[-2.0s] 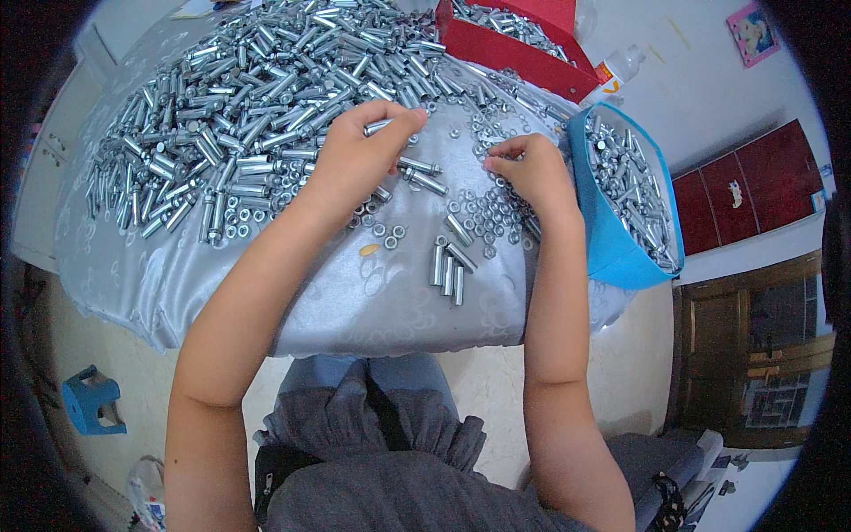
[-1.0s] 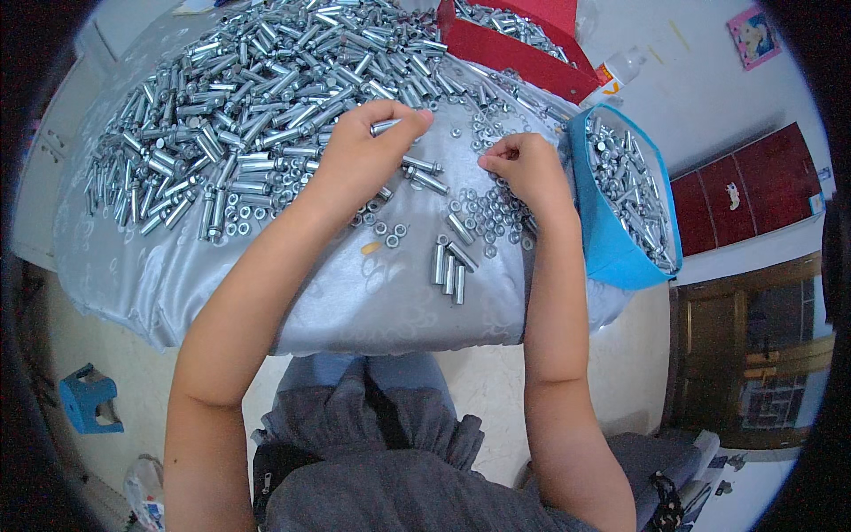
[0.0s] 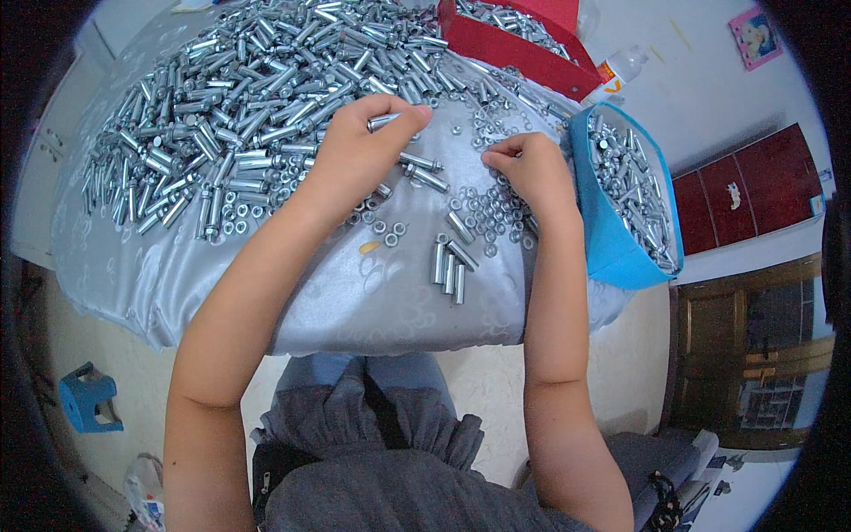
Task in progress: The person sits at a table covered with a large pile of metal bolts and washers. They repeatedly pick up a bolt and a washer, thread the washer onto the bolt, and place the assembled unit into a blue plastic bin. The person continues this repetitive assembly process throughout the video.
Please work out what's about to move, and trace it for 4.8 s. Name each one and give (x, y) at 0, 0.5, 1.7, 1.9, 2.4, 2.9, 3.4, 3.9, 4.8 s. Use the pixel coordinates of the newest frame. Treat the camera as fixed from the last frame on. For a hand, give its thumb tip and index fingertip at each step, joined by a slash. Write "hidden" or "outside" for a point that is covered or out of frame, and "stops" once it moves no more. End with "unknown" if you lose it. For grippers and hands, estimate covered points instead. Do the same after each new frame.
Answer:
silver sleeve bolt: (383, 121) (387, 125) (417, 149) (417, 147) (402, 148) (418, 142) (411, 144) (414, 146) (412, 137)
silver hex nut: (455, 203) (455, 203) (455, 203) (455, 203) (455, 203) (455, 203) (455, 201) (453, 161) (439, 132)
small metal washer: (484, 153) (480, 148) (441, 148) (436, 143) (431, 143) (426, 143) (421, 142) (424, 147) (423, 134)
left hand: (424, 117)/(417, 131) (428, 121)/(422, 133) (429, 132)/(429, 156) (435, 119)/(429, 152) (449, 125)/(434, 174) (438, 126)/(433, 154) (427, 124)/(426, 147) (432, 124)/(426, 153) (425, 98)/(433, 129)
right hand: (493, 160)/(500, 156) (484, 153)/(493, 149) (452, 156)/(450, 143) (448, 153)/(445, 139) (445, 150)/(444, 138) (448, 160)/(451, 139) (468, 213)/(460, 192) (458, 179)/(458, 158) (442, 152)/(443, 122)

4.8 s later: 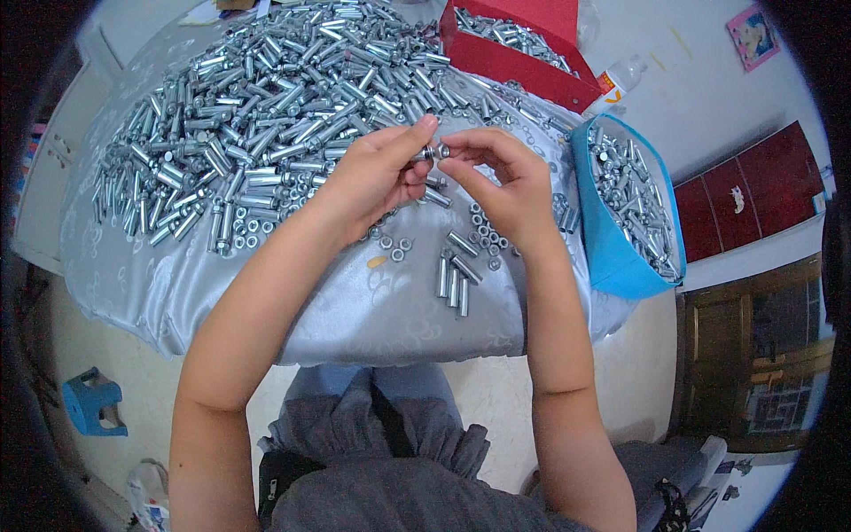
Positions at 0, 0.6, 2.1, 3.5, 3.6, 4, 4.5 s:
silver sleeve bolt: (418, 156) (411, 148) (416, 156) (419, 167) (420, 165) (411, 160) (422, 190)
silver hex nut: (443, 152) (433, 146) (434, 159) (434, 167) (433, 164) hidden hidden
left hand: (429, 118)/(437, 147) (413, 111)/(431, 142) (425, 123)/(424, 149) (433, 132)/(431, 164) (435, 130)/(432, 163) (445, 144)/(422, 162) (469, 206)/(434, 210)
right hand: (446, 170)/(447, 141) (439, 160)/(439, 136) (449, 183)/(455, 160) (431, 181)/(448, 166) (427, 176)/(446, 168) (451, 146)/(456, 199) (485, 124)/(467, 162)

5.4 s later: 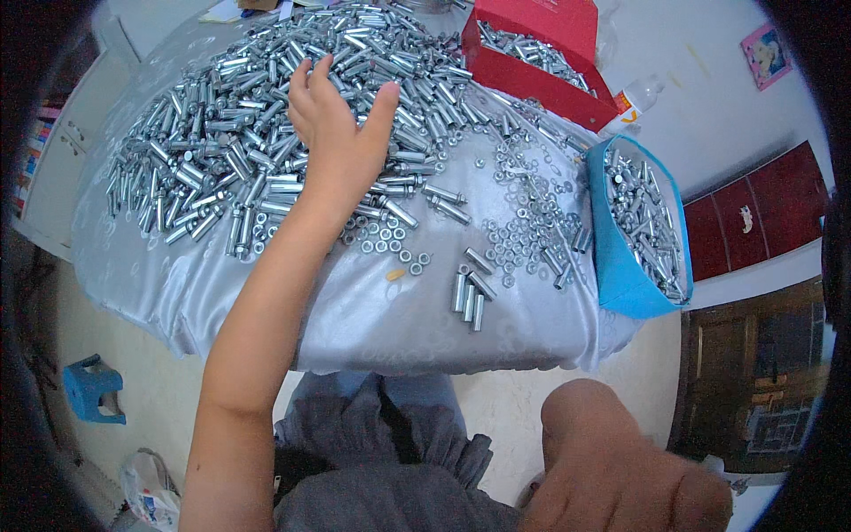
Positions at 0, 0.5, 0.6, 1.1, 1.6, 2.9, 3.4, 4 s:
left hand: (394, 91)/(329, 57) (400, 98)/(342, 66) (402, 100)/(347, 67) (335, 104)/(324, 86) (313, 125)/(305, 103) (311, 121)/(301, 111) (318, 117)/(305, 93) (318, 92)/(318, 74)

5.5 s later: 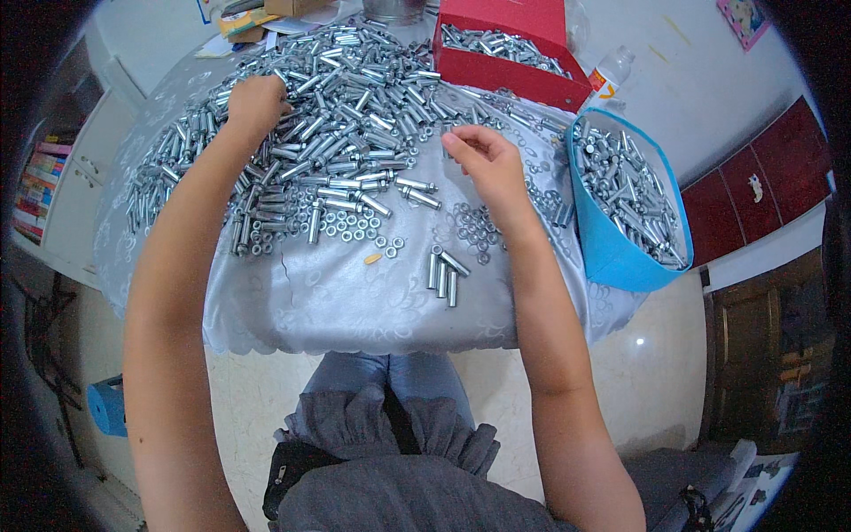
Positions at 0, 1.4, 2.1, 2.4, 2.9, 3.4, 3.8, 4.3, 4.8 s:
silver sleeve bolt: (281, 82) (447, 146) (416, 150) (388, 137) hidden hidden hidden hidden hidden
left hand: (284, 102)/(275, 104) (437, 148)/(429, 156) (432, 136)/(431, 165) (390, 110)/(404, 129) (396, 122)/(403, 132) (398, 122)/(405, 133) (400, 122)/(407, 133) (410, 132)/(415, 139) (411, 139)/(417, 142)
right hand: (446, 140)/(448, 136) (461, 144)/(462, 133) (439, 157)/(439, 135) (463, 151)/(464, 144) (483, 162)/(489, 148) (494, 168)/(500, 153) (487, 173)/(486, 159) stops

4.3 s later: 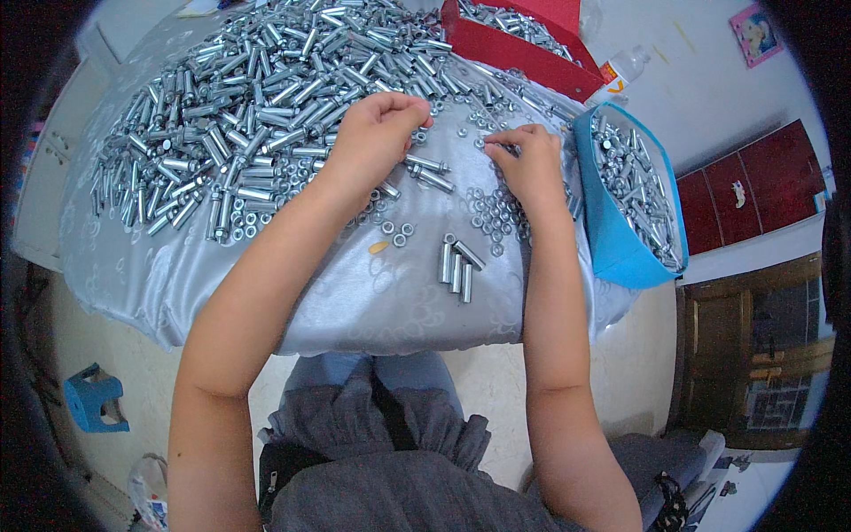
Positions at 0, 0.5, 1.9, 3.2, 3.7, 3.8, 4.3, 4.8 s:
silver sleeve bolt: hidden hidden hidden (429, 147) (421, 134) (419, 132) (411, 120) (410, 121)
small metal washer: hidden hidden (481, 155) (446, 138) (459, 131) (461, 130) hidden hidden
left hand: (428, 104)/(429, 112) (429, 111)/(431, 115) (437, 120)/(435, 122) (438, 127)/(440, 138) (451, 133)/(451, 144) (445, 125)/(446, 138) (421, 96)/(422, 113) (424, 99)/(424, 118)
right hand: (493, 151)/(496, 140) (493, 155)/(496, 144) (488, 160)/(493, 155) (456, 146)/(454, 137) (457, 145)/(454, 131) (469, 134)/(466, 122) (540, 124)/(538, 118) (529, 128)/(528, 124)

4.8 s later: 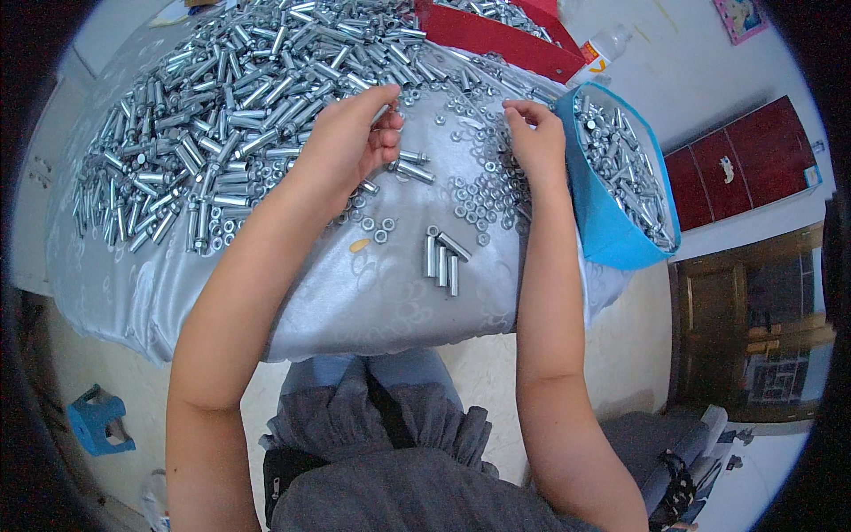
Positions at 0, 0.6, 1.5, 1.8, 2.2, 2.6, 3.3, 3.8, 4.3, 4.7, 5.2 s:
silver sleeve bolt: (384, 113) hidden hidden hidden (418, 142) (417, 143) (413, 136) (417, 125) (407, 131) (410, 128) (410, 137)
small metal washer: hidden (471, 118) (454, 119) (458, 115) (438, 130) (437, 126) (433, 123) hidden hidden hidden hidden
small metal washer: hidden hidden hidden hidden hidden hidden hidden hidden (470, 138) (470, 125) (426, 128)
left hand: (397, 90)/(398, 109) (414, 100)/(407, 126) (424, 109)/(416, 136) (426, 112)/(418, 137) (430, 121)/(428, 147) (430, 116)/(434, 147) (424, 114)/(428, 141) (425, 113)/(433, 132) (417, 114)/(423, 136) (416, 113)/(424, 136) (419, 121)/(418, 138)
right hand: (509, 112)/(508, 108) (476, 119)/(481, 117) (460, 125)/(456, 119) (462, 123)/(461, 114) (445, 130)/(441, 124) (445, 127)/(438, 128) (439, 125)/(431, 126) (489, 106)/(489, 108) (473, 145)/(484, 136) (472, 134)/(482, 126) (434, 140)/(431, 115)

